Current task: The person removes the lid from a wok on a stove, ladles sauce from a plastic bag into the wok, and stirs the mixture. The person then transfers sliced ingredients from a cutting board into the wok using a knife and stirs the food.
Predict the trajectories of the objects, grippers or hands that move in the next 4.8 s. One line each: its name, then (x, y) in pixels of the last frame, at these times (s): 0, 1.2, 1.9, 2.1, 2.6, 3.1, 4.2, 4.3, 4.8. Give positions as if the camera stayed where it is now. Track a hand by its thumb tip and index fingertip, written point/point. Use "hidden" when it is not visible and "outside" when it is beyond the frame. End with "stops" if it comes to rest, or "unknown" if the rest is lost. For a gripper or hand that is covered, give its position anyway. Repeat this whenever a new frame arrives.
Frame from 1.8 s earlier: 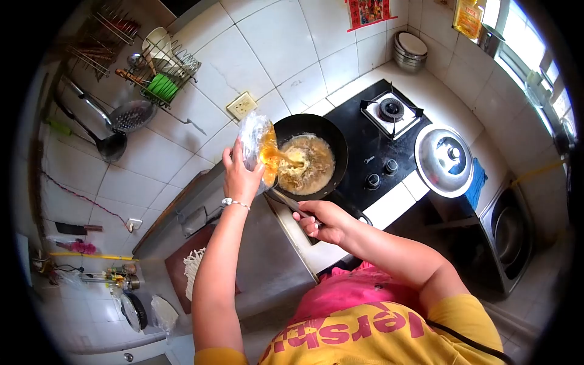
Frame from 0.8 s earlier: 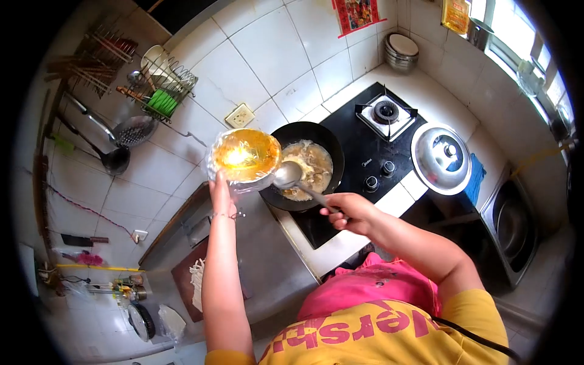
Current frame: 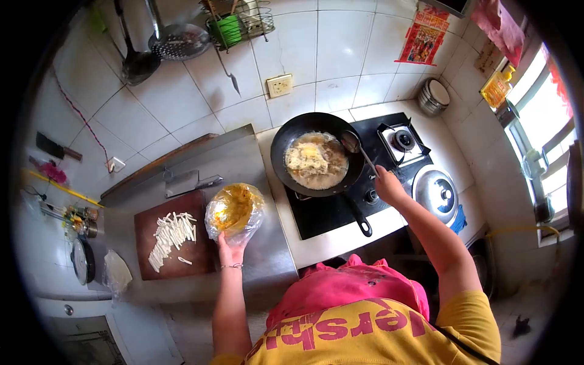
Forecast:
steel ladle: (359, 151) (331, 147) (235, 215) (236, 217) (223, 221) stops
steel cleaver: (186, 183) (186, 183) (186, 183) (186, 183) (186, 183) (184, 183) (199, 232) (196, 237) (186, 251)
bunch of pale sliced strips: (164, 245) (164, 245) (164, 245) (164, 245) (164, 245) (164, 245) (170, 240) (172, 239) (178, 236)
left hand: (223, 231)/(230, 223) (226, 281)/(224, 278) (176, 289)/(169, 281) (179, 272)/(179, 265) (162, 230)/(159, 225) (165, 235)/(164, 228) (147, 250)/(143, 243) (149, 248)/(145, 242) (153, 245)/(150, 240)
right hand: (377, 178)/(376, 169) (360, 181)/(355, 177) (252, 234)/(257, 229) (253, 232)/(260, 229) (203, 181)/(200, 174) (203, 181)/(201, 175) (201, 262)/(208, 265) (197, 264)/(205, 266) (183, 271)/(190, 272)

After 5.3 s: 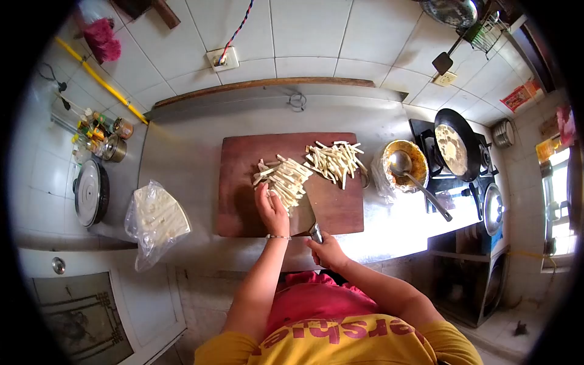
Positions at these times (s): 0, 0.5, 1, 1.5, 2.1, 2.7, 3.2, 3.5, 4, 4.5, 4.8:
steel cleaver: (302, 212) (330, 199) (460, 172) (494, 174) (509, 180) (442, 177) (445, 192) (448, 192) (385, 191) (351, 172) (328, 189)
bunch of pale sliced strips: (284, 180) (309, 159) (433, 127) (462, 145) (453, 149) stops
bunch of pale sliced strips: (335, 161) (335, 161) (335, 161) (335, 161) (335, 161) (328, 156) (315, 162) stops
left hand: (273, 193)/(266, 184) (302, 175)/(294, 162) (465, 136)/(462, 123) (484, 162)/(485, 148) (485, 108)/(484, 93) (365, 173)/(364, 167) (366, 179)/(364, 169) (348, 150)/(351, 143) (287, 162)/(285, 148) (303, 164)/(296, 153) (311, 162)/(304, 152)
right hand: (306, 239)/(312, 242) (333, 234)/(338, 237) (463, 199)/(458, 206) (493, 189)/(492, 195) (506, 220)/(503, 225) (450, 232)/(448, 242) (447, 243)/(443, 251) (449, 244)/(448, 249) (398, 235)/(400, 237) (359, 209)/(362, 215) (331, 216)/(338, 220)

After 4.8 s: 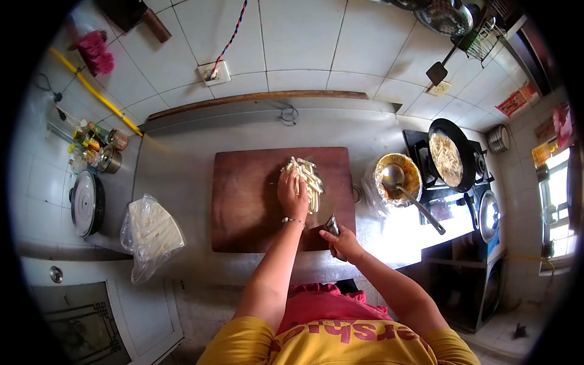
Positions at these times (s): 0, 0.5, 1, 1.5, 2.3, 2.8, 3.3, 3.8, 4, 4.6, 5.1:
steel cleaver: (319, 206) (349, 207) (476, 177) (491, 178) (460, 180) (355, 213) (352, 212) (296, 210) (284, 212) (495, 181) (500, 179)
bunch of pale sliced strips: (305, 182) (324, 167) (439, 139) (444, 150) (447, 160) stops
left hand: (302, 179)/(295, 169) (325, 168)/(317, 155) (480, 146)/(475, 130) (475, 161)/(475, 151) (319, 173)/(315, 161) (295, 191)/(284, 170) (258, 193)/(254, 180) (277, 194)/(270, 184) (276, 194)/(268, 185) (495, 176)/(500, 142) (448, 151)/(443, 134)
right hand: (322, 233)/(329, 236) (352, 233)/(355, 237) (484, 198)/(479, 206) (492, 204)/(489, 210) (465, 233)/(462, 236) (372, 253)/(373, 259) (359, 248)/(368, 250) (306, 245)/(319, 242) (302, 248)/(311, 246) (491, 221)/(489, 224) (504, 219)/(504, 215)

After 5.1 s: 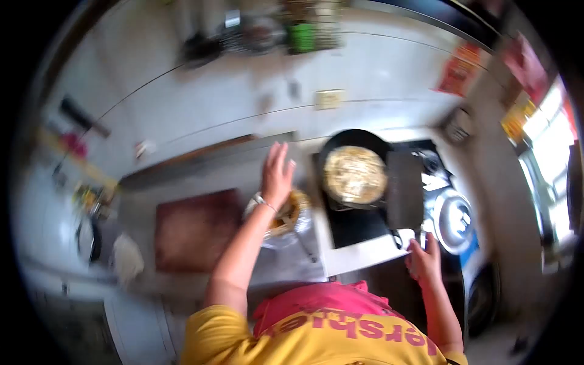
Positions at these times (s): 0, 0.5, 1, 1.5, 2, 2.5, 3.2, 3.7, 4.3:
steel ladle: (298, 235) (298, 235) (298, 235) (269, 220) (391, 167) (426, 170) (422, 182) (424, 185) (410, 188)
steel cleaver: (405, 192) (202, 207) (205, 224) (204, 202) stops
bunch of pale sliced strips: (354, 174) (354, 174) (354, 174) (354, 174) (354, 174) (380, 178) (377, 173) (376, 181) (381, 176)
left hand: (302, 173)/(295, 157) (233, 319)/(230, 314) (212, 263)/(221, 265) (201, 238)/(212, 244) (302, 245)/(303, 245) (410, 248)/(410, 253) stops
right hand: (422, 244)/(427, 238) (225, 235)/(221, 224) (229, 247)/(223, 239) (308, 247)/(321, 247) (403, 209)/(406, 202) (413, 202)/(414, 195) (413, 205)/(414, 198) (414, 199)/(412, 201) (409, 214)/(404, 205)

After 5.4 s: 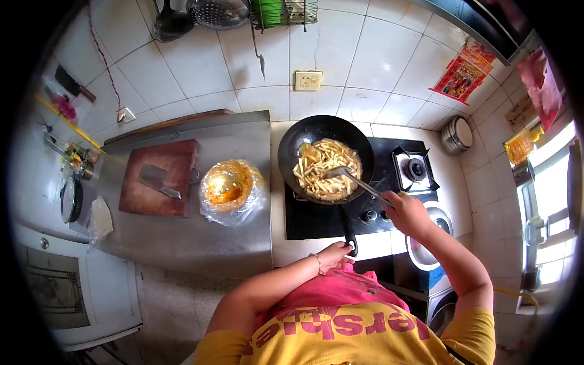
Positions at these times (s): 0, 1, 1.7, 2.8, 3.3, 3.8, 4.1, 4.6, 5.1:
steel ladle: (352, 178) (359, 164) (351, 139) (341, 171) (357, 167) (334, 152) (347, 153) (318, 178) (344, 156)
bunch of pale sliced strips: (326, 169) (325, 169) (325, 163) (327, 157) (321, 167) (318, 167) (322, 165) (322, 164) (329, 158)
right hand: (391, 211)/(389, 200) (366, 195)/(367, 196) (367, 168)/(372, 163) (367, 201)/(370, 193) (366, 200)/(366, 202) (357, 176)/(362, 170) (363, 178)/(366, 176) (345, 212)/(350, 203) (361, 189)/(365, 181)

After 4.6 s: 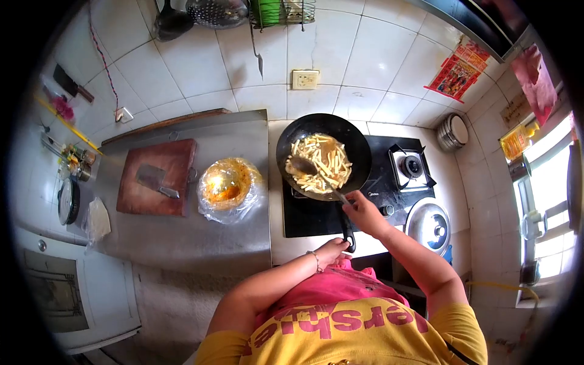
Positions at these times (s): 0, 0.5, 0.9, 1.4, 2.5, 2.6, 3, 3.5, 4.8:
steel ladle: (317, 174) (342, 153) (330, 158) (331, 162) (243, 193) (236, 197) (225, 199) stops
left hand: (349, 243)/(352, 245) (349, 243)/(352, 246) (348, 244)/(352, 247) (349, 244)/(351, 246) (172, 297)/(179, 294) (160, 309)/(168, 304) (168, 327)/(177, 326) (105, 272)/(105, 272) (78, 247)/(79, 242)
right hand: (344, 207)/(348, 199) (359, 185)/(363, 177) (355, 182)/(356, 177) (359, 197)/(357, 187) (256, 230)/(256, 220) (248, 233)/(246, 221) (167, 257)/(164, 239) (134, 247)/(141, 242) (88, 212)/(94, 211)

